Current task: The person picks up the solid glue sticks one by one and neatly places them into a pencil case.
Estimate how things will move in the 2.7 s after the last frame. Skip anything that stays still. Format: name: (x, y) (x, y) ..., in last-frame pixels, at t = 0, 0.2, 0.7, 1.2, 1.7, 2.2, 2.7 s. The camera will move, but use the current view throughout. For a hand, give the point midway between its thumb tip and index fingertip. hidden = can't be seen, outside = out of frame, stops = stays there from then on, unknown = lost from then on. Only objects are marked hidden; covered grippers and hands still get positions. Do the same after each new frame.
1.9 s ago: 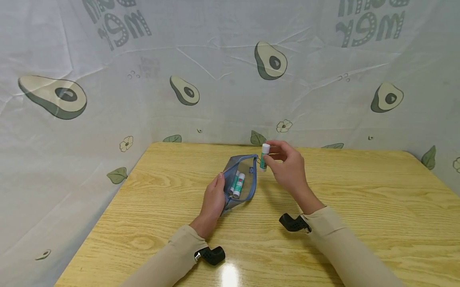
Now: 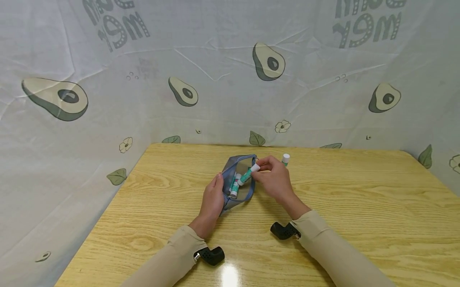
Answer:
green and white glue stick: (248, 175) (247, 175) (245, 177) (244, 180) (239, 188) stops
right hand: (258, 169) (257, 169) (257, 171) (254, 174) (252, 177) (255, 171) (258, 164)

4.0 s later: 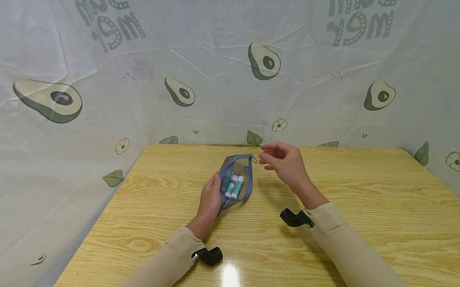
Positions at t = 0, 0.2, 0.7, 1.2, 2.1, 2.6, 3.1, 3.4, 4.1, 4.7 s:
right hand: (264, 151) (265, 150) (274, 143) (290, 135) (296, 134) (286, 144) (282, 153) stops

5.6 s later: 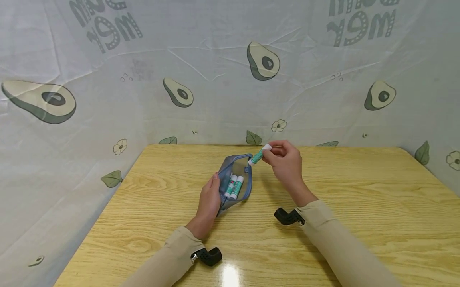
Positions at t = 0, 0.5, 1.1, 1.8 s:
green and white glue stick: (259, 155) (246, 159) (238, 169) (237, 172)
right hand: (270, 148) (258, 155) (248, 169) (250, 170)

